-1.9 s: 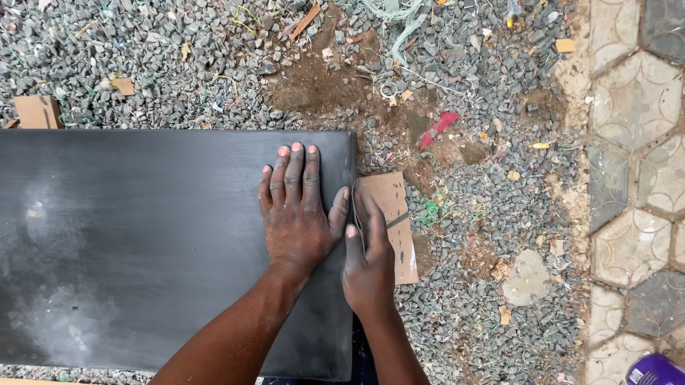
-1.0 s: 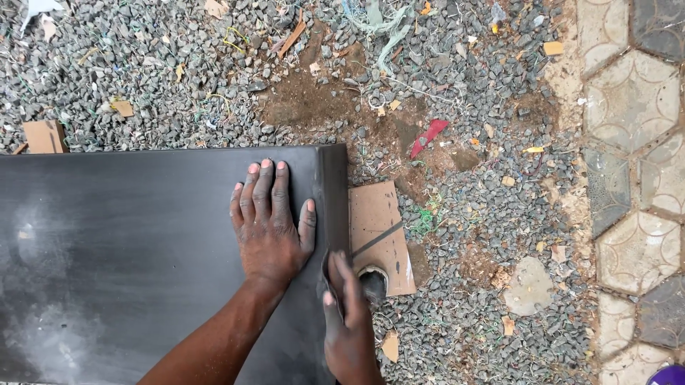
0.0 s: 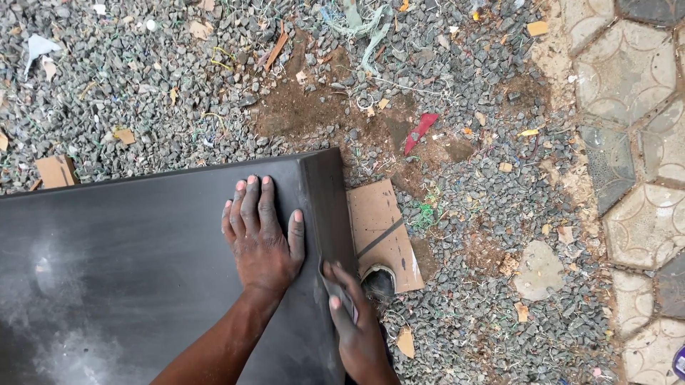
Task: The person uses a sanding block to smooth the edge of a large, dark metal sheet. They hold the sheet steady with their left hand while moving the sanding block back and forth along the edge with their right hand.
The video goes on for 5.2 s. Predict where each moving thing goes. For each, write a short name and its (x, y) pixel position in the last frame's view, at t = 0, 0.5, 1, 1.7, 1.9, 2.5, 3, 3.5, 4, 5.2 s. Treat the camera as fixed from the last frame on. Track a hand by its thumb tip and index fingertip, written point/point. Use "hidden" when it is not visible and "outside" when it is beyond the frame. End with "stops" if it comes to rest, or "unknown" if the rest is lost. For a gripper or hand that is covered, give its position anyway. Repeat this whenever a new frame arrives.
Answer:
folded dark gray sandpaper (sanding block): (336, 291) (329, 258) (321, 245) (318, 231) (325, 274) (327, 252) (340, 254) (351, 264) (331, 245) (330, 232)
left hand: (297, 214)/(267, 181) (295, 212)/(266, 180) (293, 214)/(265, 182) (292, 214)/(266, 182) (293, 215)/(266, 183) (296, 213)/(265, 181) (296, 211)/(267, 180) (301, 189)/(269, 160) (309, 153)/(287, 166) (300, 144)/(287, 165)
right hand: (332, 296)/(330, 268) (327, 266)/(329, 236) (313, 254)/(323, 218) (310, 237)/(324, 202) (313, 290)/(325, 250) (319, 257)/(325, 224) (351, 250)/(338, 229) (346, 240)/(345, 234) (319, 248)/(332, 229) (322, 213)/(324, 217)

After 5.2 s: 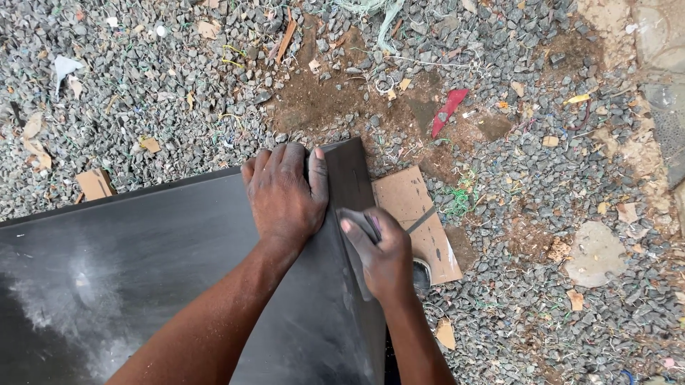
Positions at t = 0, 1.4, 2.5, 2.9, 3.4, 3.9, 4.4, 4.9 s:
folded dark gray sandpaper (sanding block): (358, 241) (366, 278) (351, 225) (349, 213) (346, 212) (341, 182) (344, 212) (349, 219)
left hand: (317, 149)/(306, 172) (311, 147)/(306, 173) (306, 149)/(307, 169) (304, 149)/(307, 170) (304, 149)/(309, 173) (305, 149)/(312, 173) (302, 147)/(309, 171) (317, 153)/(308, 161)
right hand: (347, 220)/(350, 224) (353, 262)/(361, 259) (347, 211)/(341, 206) (344, 196)/(340, 192) (338, 184)/(333, 178) (337, 163)/(333, 157) (340, 195)/(336, 193) (346, 200)/(347, 195)

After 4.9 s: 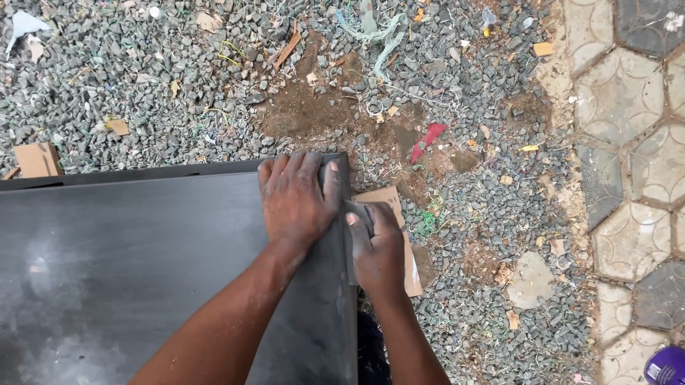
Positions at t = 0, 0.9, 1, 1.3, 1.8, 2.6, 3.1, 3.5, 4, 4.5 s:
folded dark gray sandpaper (sanding block): (354, 230) (385, 251) (388, 249) (387, 234) (350, 201) (352, 211) (352, 184) (352, 170) (355, 191) (354, 204)
left hand: (335, 166)/(321, 172) (341, 172)/(322, 168) (340, 178)/(326, 164) (303, 204)/(261, 186) (321, 202)/(298, 167) (333, 199)/(301, 164) (333, 198)/(300, 163) (334, 200)/(302, 165) (335, 197)/(302, 162) (330, 196)/(302, 161)
right hand: (355, 212)/(354, 208) (377, 231)/(378, 220) (380, 230)/(380, 220) (380, 218)/(379, 206) (353, 198)/(343, 187) (355, 200)/(345, 195) (342, 173)/(344, 173) (344, 158)/(342, 157) (348, 184)/(342, 184) (348, 196)/(340, 197)

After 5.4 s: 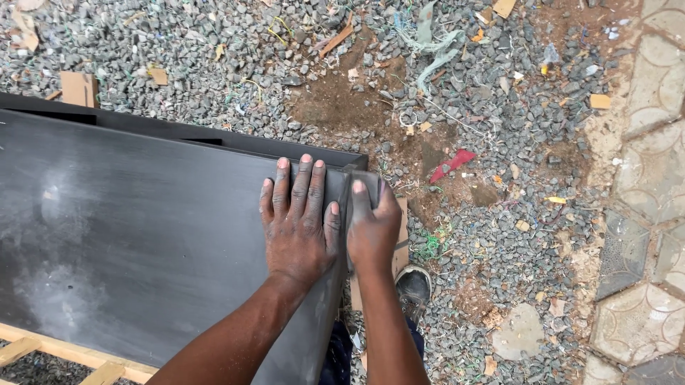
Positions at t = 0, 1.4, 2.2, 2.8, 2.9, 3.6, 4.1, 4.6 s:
folded dark gray sandpaper (sanding block): (360, 195) (383, 253) (386, 265) (383, 281) (374, 278) (344, 201) (346, 211) (364, 184)
left hand: (335, 205)/(322, 164) (340, 264)/(326, 223) (342, 231)/(328, 181) (351, 202)/(341, 165) (352, 183)/(349, 170) (324, 168)/(318, 173) (327, 161)/(317, 172) (337, 162)/(316, 177)
right hand: (360, 185)/(357, 180) (373, 245)/(399, 213) (386, 261)/(385, 248) (374, 267)/(381, 255) (365, 267)/(374, 248) (347, 221)/(355, 191) (346, 234)/(355, 207) (359, 178)/(363, 154)

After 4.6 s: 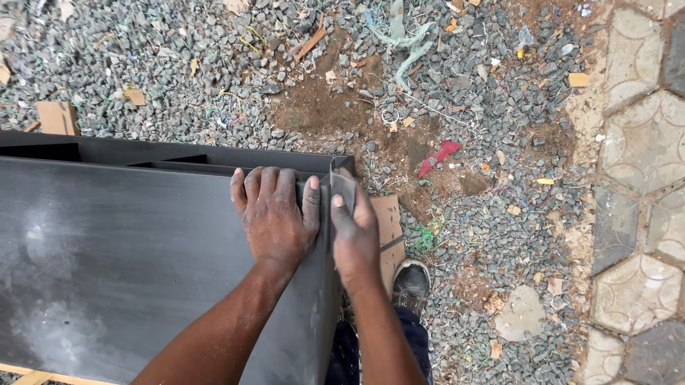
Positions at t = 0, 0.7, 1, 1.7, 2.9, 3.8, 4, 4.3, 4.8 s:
folded dark gray sandpaper (sanding block): (341, 198) (338, 242) (340, 236) (333, 230) (336, 206) (336, 192) (333, 236) (339, 242) (338, 219)
left hand: (313, 178)/(296, 193) (317, 181)/(301, 190) (312, 180)/(302, 192) (311, 179)/(301, 193) (310, 176)/(299, 191) (309, 176)/(300, 189) (309, 175)/(301, 188) (316, 180)/(313, 184) (317, 178)/(308, 187)
right hand: (335, 194)/(338, 167) (333, 201)/(333, 206) (345, 203)/(350, 205) (338, 203)/(339, 195) (339, 184)/(338, 174) (336, 176)/(339, 166) (337, 216)/(337, 206) (335, 231)/(337, 219) (342, 206)/(340, 190)

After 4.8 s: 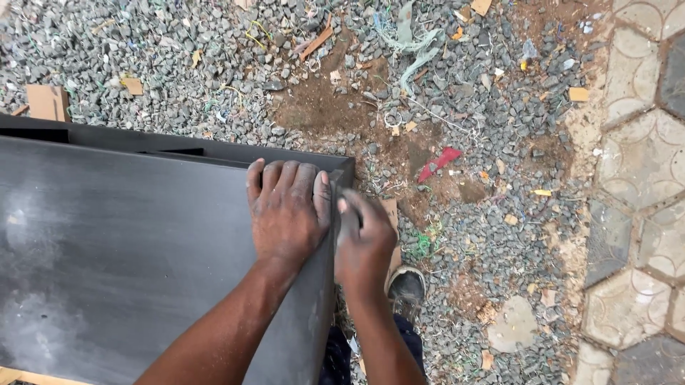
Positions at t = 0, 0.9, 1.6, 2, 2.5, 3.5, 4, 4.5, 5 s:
folded dark gray sandpaper (sanding block): (344, 219) (342, 220) (346, 208) (342, 197) (341, 201) (343, 197) (343, 163) (357, 261) (372, 291)
left hand: (325, 176)/(314, 186) (322, 178)/(315, 192) (321, 174)/(315, 185) (318, 174)/(313, 186) (316, 175)/(313, 188) (329, 178)/(315, 187) (322, 175)/(314, 190) (342, 195)/(316, 167) (331, 253)/(313, 213)
right hand: (349, 206)/(347, 190) (345, 193)/(346, 182) (351, 172)/(349, 170) (363, 164)/(350, 170) (361, 180)/(342, 193) (351, 184)/(344, 195) (355, 146)/(348, 154) (368, 223)/(353, 222) (388, 264)/(370, 243)

